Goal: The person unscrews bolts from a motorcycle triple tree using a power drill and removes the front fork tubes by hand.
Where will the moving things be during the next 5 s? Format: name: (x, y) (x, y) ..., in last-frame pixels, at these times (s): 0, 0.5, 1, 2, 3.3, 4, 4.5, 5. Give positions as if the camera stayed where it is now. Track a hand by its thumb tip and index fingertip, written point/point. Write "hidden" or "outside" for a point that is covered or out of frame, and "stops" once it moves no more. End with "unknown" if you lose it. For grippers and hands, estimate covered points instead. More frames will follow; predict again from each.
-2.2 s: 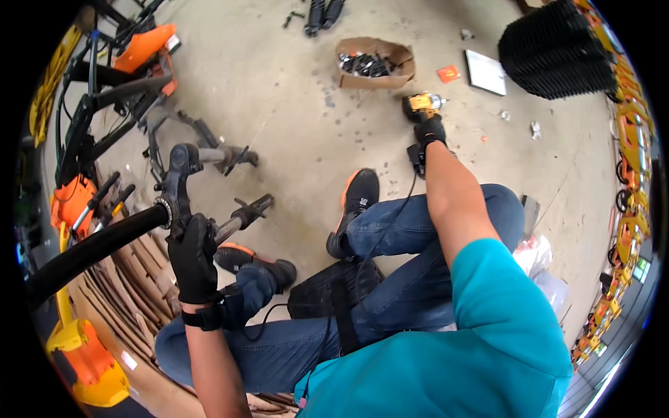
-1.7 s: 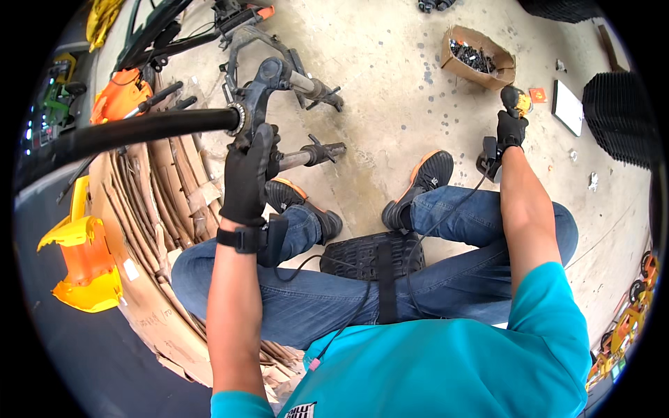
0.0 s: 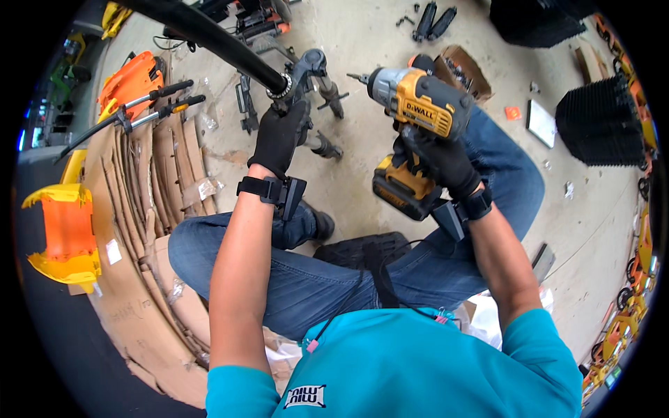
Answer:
yellow DeWalt power drill: (416, 131) (411, 144) (403, 147) (391, 165) (376, 167) (366, 171) (367, 172) (369, 166)
triple tree with long black steering stem: (292, 86) (284, 93) (287, 92) (297, 89) (290, 91) (284, 91) stops
left hand: (303, 102)/(305, 109) (298, 105)/(302, 114) (300, 106)/(302, 111) (307, 108)/(310, 110) (298, 108)/(306, 112) (297, 105)/(302, 106) (295, 114)/(306, 118) (296, 112)/(305, 109)
right hand: (407, 133)/(398, 125) (391, 154)/(392, 138) (386, 160)/(383, 152) (383, 175)/(375, 164) (364, 179)/(353, 164) (355, 179)/(338, 168) (356, 185)/(347, 169) (355, 180)/(347, 168)

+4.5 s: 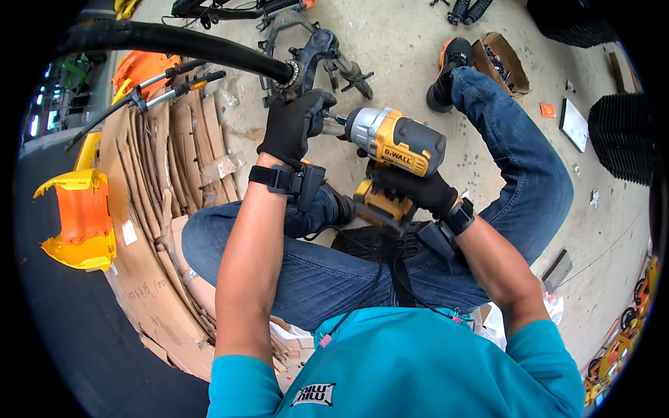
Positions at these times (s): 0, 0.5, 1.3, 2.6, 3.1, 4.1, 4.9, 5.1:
yellow DeWalt power drill: (393, 162) (396, 155) (403, 154) (397, 145) (423, 166) (382, 182) (411, 173) (412, 171)
triple tree with long black steering stem: (301, 73) (302, 72) (306, 71) (312, 68) (317, 72) (327, 68) (310, 70) (311, 69)
grey front fork tube: (332, 129) (334, 128) (340, 128) (346, 127) (342, 133) (349, 138) (347, 130) (348, 128)
small dark bolt: hidden hidden hidden hidden hidden (346, 122) (356, 198) (356, 198)
left hand: (317, 94)/(329, 98) (317, 92)/(329, 89) (320, 90)/(329, 86) (326, 89)/(333, 90) (335, 94)/(333, 91) (340, 93)/(337, 88) (325, 85)/(329, 86) (327, 87)/(330, 86)
right hand: (381, 176)/(371, 157) (380, 171)/(372, 155) (388, 168)/(379, 149) (402, 162)/(404, 141) (417, 178)/(425, 160) (343, 124)/(343, 120) (404, 180)/(418, 158) (408, 182)/(419, 164)

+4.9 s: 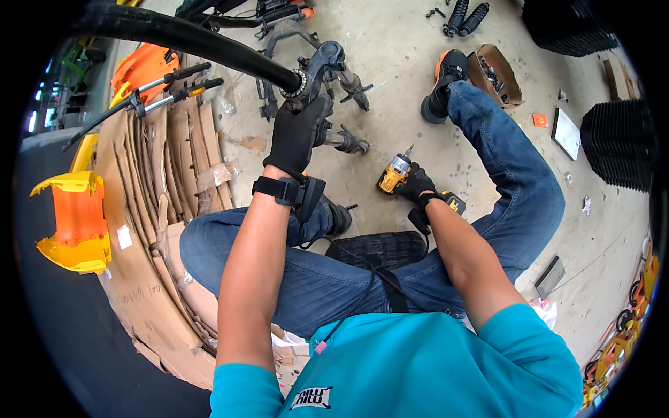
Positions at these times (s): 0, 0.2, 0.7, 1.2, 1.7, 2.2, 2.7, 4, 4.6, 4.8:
yellow DeWalt power drill: (406, 183) (407, 181) (418, 145) (407, 174) (397, 171) (395, 173) (394, 175) (419, 172) (414, 135) (406, 124)
right hand: (399, 190)/(413, 168) (402, 192)/(414, 174) (401, 147)/(402, 146) (400, 180)/(382, 162) (390, 177)/(370, 166) (386, 176)/(364, 168) (386, 180)/(369, 172) (408, 180)/(396, 165) (404, 142)/(388, 126) (399, 126)/(380, 114)

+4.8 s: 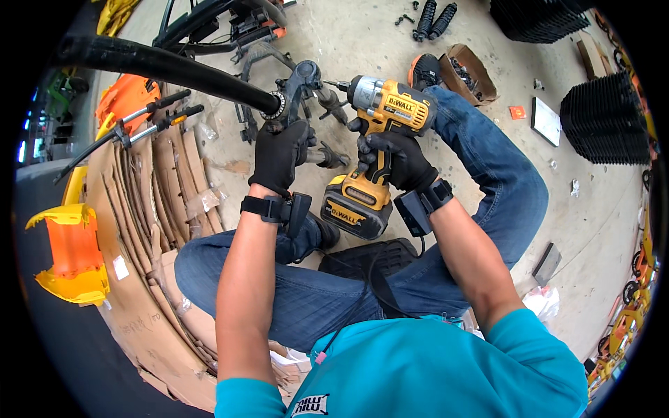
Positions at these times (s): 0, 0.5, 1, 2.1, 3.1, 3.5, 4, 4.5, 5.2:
yellow DeWalt power drill: (379, 135) (379, 131) (382, 131) (380, 130) (388, 135) (394, 139) (388, 138) (396, 184) (397, 194)
right hand: (373, 138)/(354, 128) (371, 135)/(349, 127) (375, 126)/(350, 124) (374, 120)/(349, 123) (385, 130)/(364, 131) (390, 137)/(365, 133) (373, 155)/(380, 144) (392, 191)/(402, 178) (329, 82)/(332, 80)

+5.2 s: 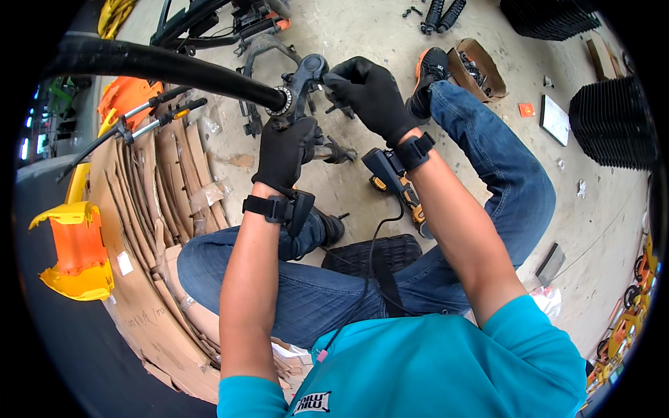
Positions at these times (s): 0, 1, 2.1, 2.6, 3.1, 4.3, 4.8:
yellow DeWalt power drill: (403, 193) (403, 183) (406, 129) (394, 138) (381, 141) (382, 136) (387, 134)
small dark bolt: (326, 79) (358, 132) stops
right hand: (335, 78)/(338, 76) (398, 196)/(411, 179) (406, 121)/(387, 110) (391, 133)/(371, 125) (378, 136)/(356, 127) (378, 130)/(355, 124) (381, 128)/(361, 124)

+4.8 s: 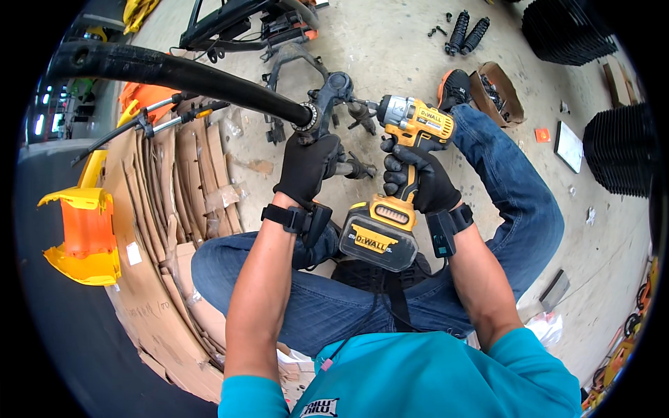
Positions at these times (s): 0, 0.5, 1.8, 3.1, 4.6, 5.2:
yellow DeWalt power drill: (407, 156) (410, 157) (403, 169) (417, 189) (415, 207) (415, 207)
triple tree with long black steering stem: (320, 114) (324, 111) (334, 106) (320, 110) (235, 132) (193, 157)
grey front fork tube: (361, 112) (360, 113) hidden (357, 112) (355, 102) (382, 102)
grey front fork tube: (351, 168) (353, 168) (346, 174) (347, 167) (295, 185) (265, 178)
small dark bolt: hidden hidden (365, 95) (420, 107) hidden hidden
left hand: (334, 138)/(333, 145) (338, 137)/(336, 142) (348, 130)/(344, 126) (338, 130)/(336, 130) (254, 158)/(254, 146) (225, 188)/(224, 171)
right hand: (402, 149)/(383, 144) (408, 149)/(389, 145) (422, 149)/(405, 142) (410, 204)/(425, 189) (351, 113)/(357, 104) (367, 113)/(367, 113)

